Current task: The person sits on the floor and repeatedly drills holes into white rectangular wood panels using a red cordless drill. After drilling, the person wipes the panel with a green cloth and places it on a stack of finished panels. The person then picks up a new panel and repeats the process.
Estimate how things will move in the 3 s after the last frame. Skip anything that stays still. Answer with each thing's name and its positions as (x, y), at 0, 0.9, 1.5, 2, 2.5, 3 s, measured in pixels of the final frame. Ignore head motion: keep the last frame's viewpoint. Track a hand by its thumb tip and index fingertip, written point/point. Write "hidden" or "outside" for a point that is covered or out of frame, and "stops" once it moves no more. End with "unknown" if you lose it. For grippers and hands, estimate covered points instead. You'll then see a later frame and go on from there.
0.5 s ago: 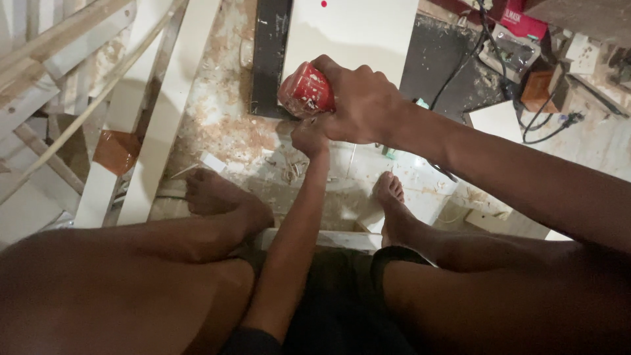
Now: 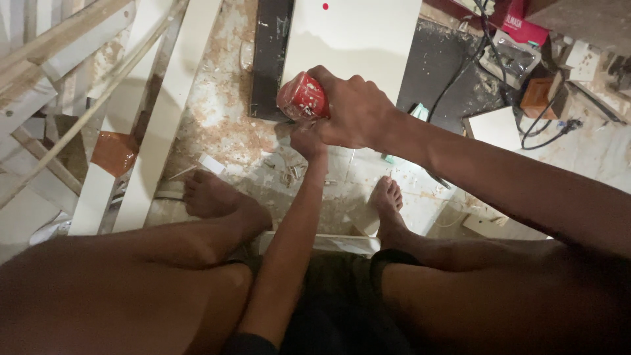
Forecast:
red paint-spattered power drill: (307, 99) (327, 82) (324, 79) (313, 79) (306, 75) (311, 80)
left hand: (318, 119)/(314, 125) (325, 110)/(319, 120) (325, 110)/(313, 121) (321, 109)/(313, 117) (308, 119)/(301, 126) (317, 111)/(313, 122)
right hand: (314, 129)/(310, 79) (331, 105)/(332, 61) (335, 103)/(333, 54) (328, 107)/(326, 57) (318, 102)/(311, 55) (330, 108)/(319, 63)

